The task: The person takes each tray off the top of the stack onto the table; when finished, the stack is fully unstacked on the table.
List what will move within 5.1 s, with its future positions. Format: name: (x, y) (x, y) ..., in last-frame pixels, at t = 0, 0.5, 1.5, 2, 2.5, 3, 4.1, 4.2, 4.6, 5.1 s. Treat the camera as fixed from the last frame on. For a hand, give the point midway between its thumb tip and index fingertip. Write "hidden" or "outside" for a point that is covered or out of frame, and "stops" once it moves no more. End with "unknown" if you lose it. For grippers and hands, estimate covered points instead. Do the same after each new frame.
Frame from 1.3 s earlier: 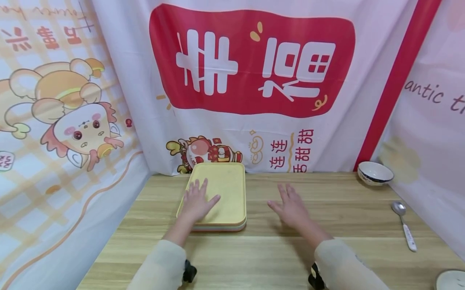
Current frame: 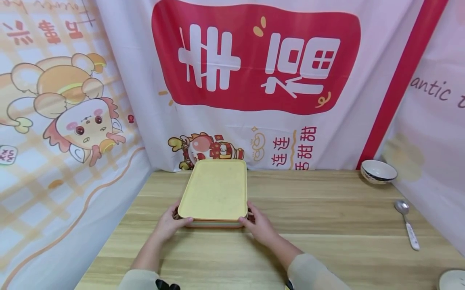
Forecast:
yellow tray: (216, 188) (216, 186) (177, 188) (149, 194) (151, 202) stops
left hand: (184, 207) (180, 201) (133, 208) (102, 214) (103, 219) (109, 226) (153, 214) (163, 214) (181, 215) (181, 214)

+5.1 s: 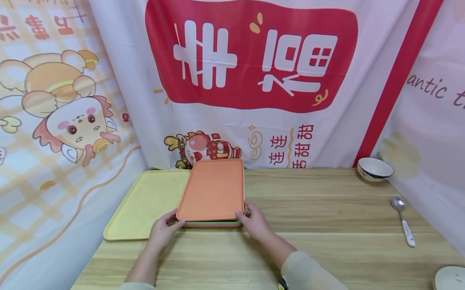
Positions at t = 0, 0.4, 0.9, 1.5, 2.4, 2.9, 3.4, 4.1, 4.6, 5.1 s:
orange tray: (213, 189) (213, 188) (219, 184) (257, 182) (281, 195) (276, 193) stops
right hand: (237, 204) (236, 200) (246, 197) (287, 200) (308, 209) (305, 210) (287, 202) (238, 208) (238, 199) (244, 193)

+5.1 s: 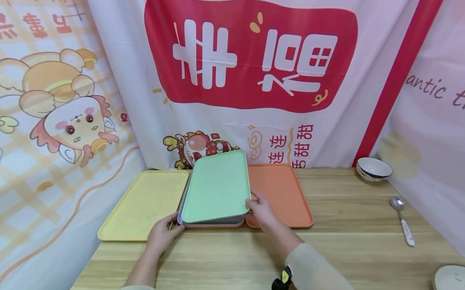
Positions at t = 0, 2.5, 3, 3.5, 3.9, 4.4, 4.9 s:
green tray: (218, 186) hidden hidden (340, 197) stops

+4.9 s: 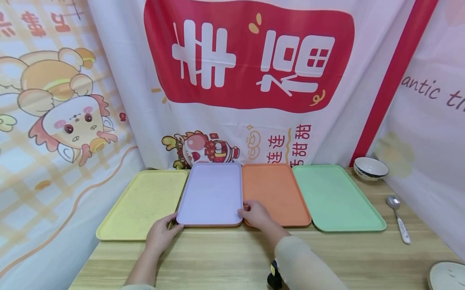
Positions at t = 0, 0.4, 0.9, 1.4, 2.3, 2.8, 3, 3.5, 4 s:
purple tray: (212, 193) (212, 193) (213, 192) (217, 192) (269, 187) (277, 213) (277, 224) (279, 240) hidden
right hand: (237, 206) (238, 210) (238, 200) (243, 196) (304, 175) (307, 184) (303, 190) (298, 201) unknown

